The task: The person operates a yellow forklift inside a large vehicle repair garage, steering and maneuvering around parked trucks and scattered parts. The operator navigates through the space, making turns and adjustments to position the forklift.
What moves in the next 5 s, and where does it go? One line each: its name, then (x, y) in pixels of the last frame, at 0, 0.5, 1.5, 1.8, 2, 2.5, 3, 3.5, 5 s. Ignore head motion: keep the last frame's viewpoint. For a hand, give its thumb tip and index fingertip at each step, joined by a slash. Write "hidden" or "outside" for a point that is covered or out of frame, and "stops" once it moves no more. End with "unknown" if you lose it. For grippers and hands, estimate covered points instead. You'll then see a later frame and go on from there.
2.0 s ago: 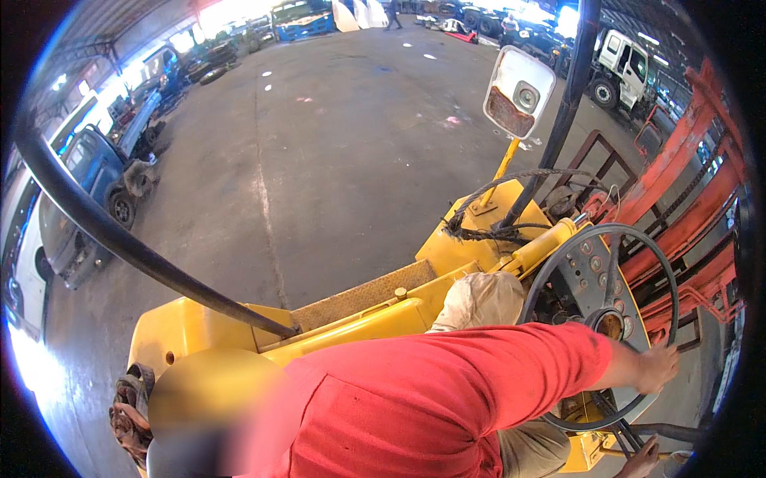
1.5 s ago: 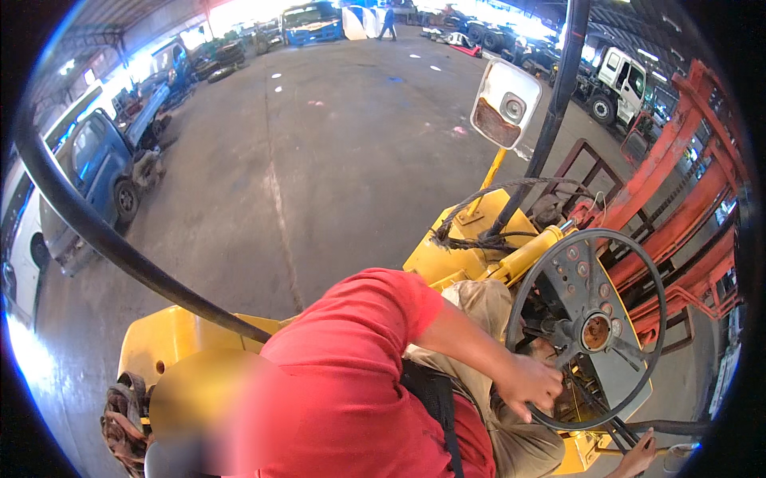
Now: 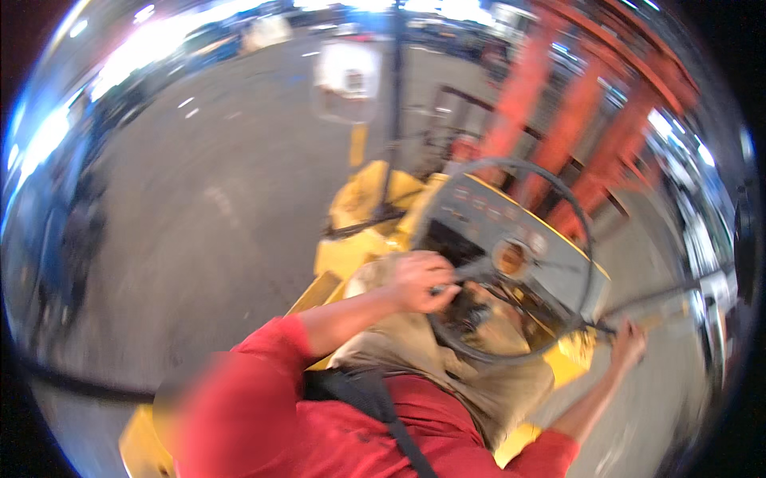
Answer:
black steering wheel: (507, 259) (511, 264) (527, 281) (538, 289) (538, 299) (533, 305) (531, 306) (534, 298) (555, 314)
yellow forklift with red mast: (491, 251) (538, 281) (523, 282) (510, 279) (510, 284) (492, 292) (502, 287) (521, 289) (529, 290)
thin black gear shift lever: (572, 276) (572, 276) (572, 276) (572, 276) (572, 276) (572, 276) (572, 276) (572, 276) (566, 301)
hydraulic lever with black knob: (604, 329) (594, 324) (618, 329) (620, 333) (622, 336) (626, 335) (620, 336) (613, 337) (620, 333)
left hand: (457, 289)/(449, 283) (437, 287)/(436, 282) (462, 321)/(456, 314) (485, 329)/(477, 326) (488, 336)/(480, 333) (490, 339)/(481, 335) (490, 356)/(483, 351) (516, 398)/(517, 382) (528, 394)/(522, 382)
right hand: (626, 323)/(627, 327) (619, 312)/(620, 322) (638, 321)/(640, 321) (646, 322)/(650, 326) (648, 325)/(652, 330) (645, 324)/(652, 329) (644, 328)/(648, 332) (640, 330)/(642, 337) (581, 292)/(576, 286)

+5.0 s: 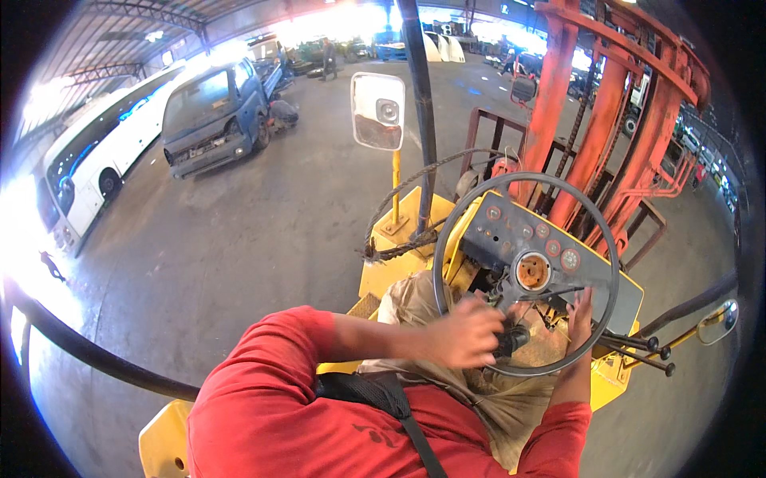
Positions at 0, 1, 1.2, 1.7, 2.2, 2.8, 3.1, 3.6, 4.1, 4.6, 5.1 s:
yellow forklift with red mast: (521, 263) (525, 270) (515, 263) (519, 269) (516, 269) (517, 269) (522, 269) (524, 278) (528, 279) stops
left hand: (492, 356)/(487, 340) (457, 293)/(449, 289) (494, 366)/(489, 354) (614, 247)/(610, 238) (497, 193)/(489, 190) (508, 387)/(505, 375) (585, 370)/(583, 360) (595, 354)/(595, 343) (600, 348)/(600, 338) (613, 328)/(611, 320) (618, 308)/(616, 299)
right hand: (588, 284)/(589, 283) (659, 315)/(666, 313) (635, 310)/(641, 313) (629, 323)/(635, 324) (623, 319)/(632, 319) (626, 323)/(634, 323) (628, 329)/(637, 327) (624, 327)/(633, 326) (626, 327)/(635, 326) (630, 328)/(638, 327) (628, 322)/(637, 324)

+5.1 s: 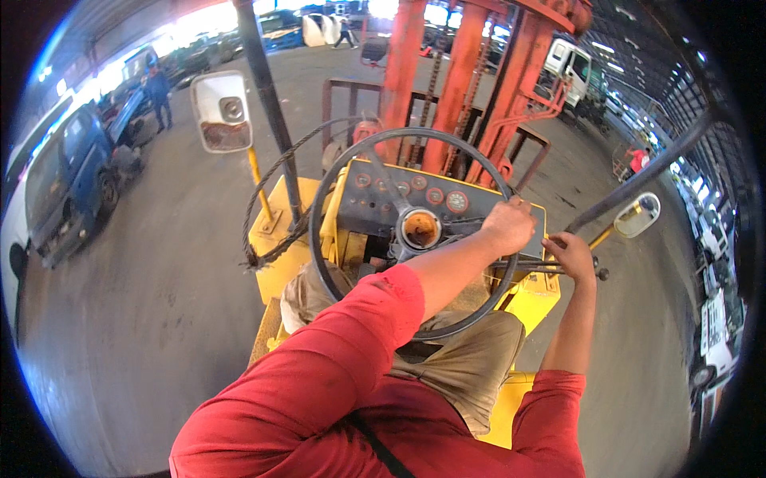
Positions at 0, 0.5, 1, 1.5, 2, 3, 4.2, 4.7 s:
black steering wheel: (416, 233) (417, 234) (418, 234) (421, 234) (423, 234) (427, 233) (430, 234) (439, 237)
yellow forklift with red mast: (425, 227) (444, 235) (452, 238) (453, 236) (451, 233) (452, 232) (473, 238) (470, 237)
left hand: (530, 234)/(524, 226) (529, 234)/(523, 225) (526, 231)/(520, 223) (529, 232)/(523, 225) (533, 234)/(527, 227) (536, 232)/(529, 224) (500, 157)/(489, 150) (524, 177)/(513, 168)
right hand: (543, 242)/(552, 240) (540, 243)/(551, 241) (539, 242)/(549, 241) (542, 242)/(551, 241) (546, 244)/(555, 242) (549, 241)/(557, 241) (551, 236)/(557, 237) (559, 240)/(564, 241)

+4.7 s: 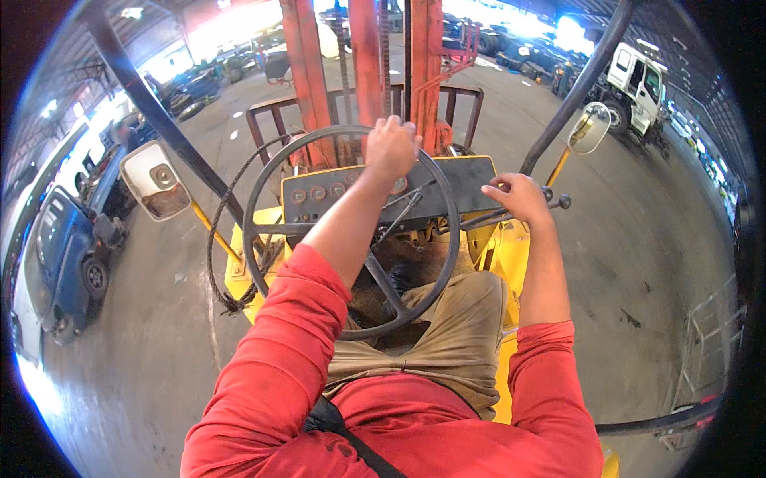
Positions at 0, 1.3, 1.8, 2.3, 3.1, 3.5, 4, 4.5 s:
black steering wheel: (352, 232) (356, 235) (371, 229) (371, 222) (363, 223) (365, 222) (369, 221) (376, 219)
yellow forklift with red mast: (383, 221) (414, 230) (430, 226) (407, 207) (376, 217) (378, 218) (384, 217) (382, 212)
hydraulic lever with black knob: (491, 215) (489, 209) (497, 208) (504, 199) (502, 197) stops
left hand: (419, 138)/(406, 134) (419, 325)/(407, 323) (406, 326)/(392, 328) (368, 317)/(355, 321) (356, 300)/(342, 312) (327, 276)/(314, 289) (306, 152)/(295, 156) (492, 184)/(475, 178)
right hand: (483, 189)/(494, 187) (466, 190)/(480, 184) (476, 184)/(488, 180) (493, 178)/(501, 176) (498, 173)/(506, 171) stops

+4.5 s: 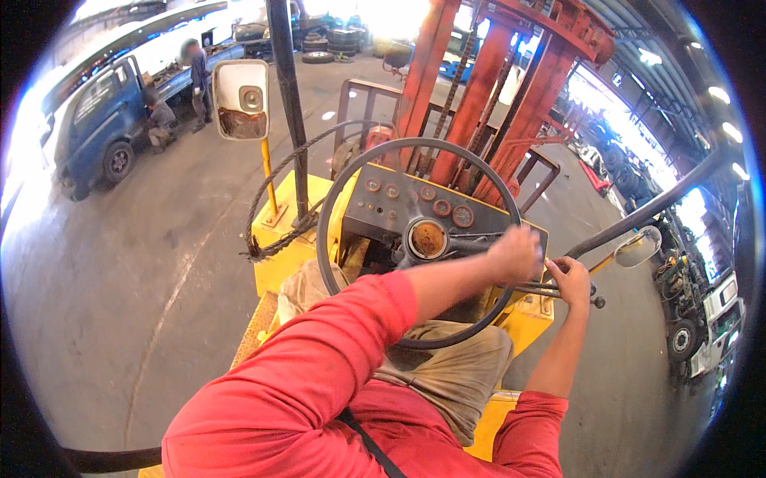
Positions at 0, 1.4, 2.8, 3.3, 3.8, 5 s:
black steering wheel: (423, 241) (436, 235) (426, 226) (431, 226) (430, 218) (433, 215)
yellow forklift with red mast: (431, 239) (419, 237) (429, 231) (441, 230) (443, 219) (454, 200)
hydraulic lever with black knob: (543, 286) (549, 276) (552, 266) (558, 256) (541, 254) (554, 255)
left hand: (537, 271)/(526, 258) (389, 219)/(372, 224) (372, 199)/(359, 203) (375, 199)/(363, 201) (369, 199)/(359, 201) (361, 207)/(358, 207)
right hand: (547, 262)/(555, 264) (573, 253)/(578, 264) (592, 225)/(587, 238) (594, 207)/(592, 221) (571, 219)/(573, 231) (441, 291)/(454, 294)

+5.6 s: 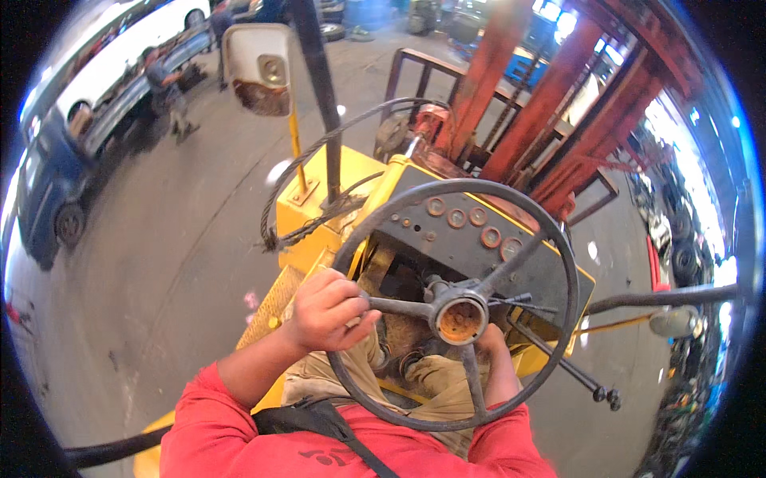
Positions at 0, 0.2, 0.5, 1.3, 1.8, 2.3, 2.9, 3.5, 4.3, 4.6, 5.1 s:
yellow forklift with red mast: (449, 269) (430, 260) (449, 276) (488, 289) (494, 294) (483, 284) (444, 276) (450, 281) (467, 280) (479, 280) (497, 298)
thin black gear shift lever: (511, 300) (511, 300) (511, 300) (501, 310) (507, 322) (501, 326) (511, 325) (507, 330) stops
hydraulic lever with black knob: (574, 369) (574, 369) (574, 369) (574, 369) (574, 369) (574, 369) (574, 369) (569, 362) (589, 343) (573, 369) (568, 367)
left hand: (372, 309)/(362, 308) (382, 311)/(371, 307) (374, 303)/(363, 301) (362, 299)/(355, 303) (376, 293)/(367, 297) (365, 298)/(357, 301) (378, 301)/(367, 302) (378, 300)/(367, 302) (374, 302)/(364, 302) (374, 299)/(365, 301) (361, 298)/(353, 295)
right hand: (465, 334)/(472, 334) (473, 330)/(478, 324) (467, 322)/(473, 316) (530, 315)/(507, 297) (544, 327)/(519, 310) (535, 338)/(516, 315) (540, 335)/(538, 330) (608, 359)/(610, 355) (633, 323)/(631, 326) (597, 389)/(605, 387) (460, 313)/(455, 312)

